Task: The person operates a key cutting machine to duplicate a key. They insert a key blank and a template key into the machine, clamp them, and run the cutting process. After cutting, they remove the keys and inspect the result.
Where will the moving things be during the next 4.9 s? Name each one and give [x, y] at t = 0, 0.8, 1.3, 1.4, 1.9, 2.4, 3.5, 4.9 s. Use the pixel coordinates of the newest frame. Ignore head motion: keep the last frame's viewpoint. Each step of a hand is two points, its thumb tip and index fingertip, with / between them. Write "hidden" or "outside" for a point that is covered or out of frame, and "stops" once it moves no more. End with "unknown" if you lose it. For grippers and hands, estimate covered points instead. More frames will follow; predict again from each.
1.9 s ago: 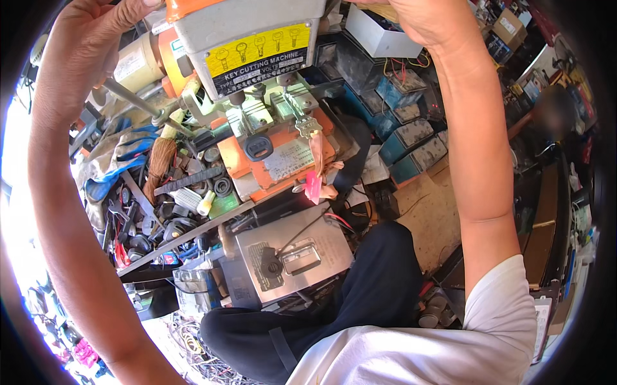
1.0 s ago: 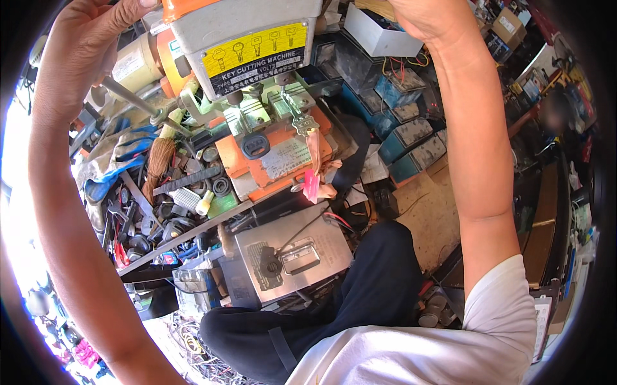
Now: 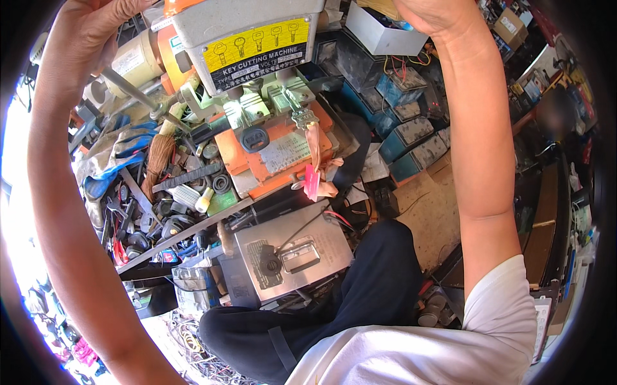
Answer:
right hand: outside outside outside outside outside outside outside [308, 1]/outside

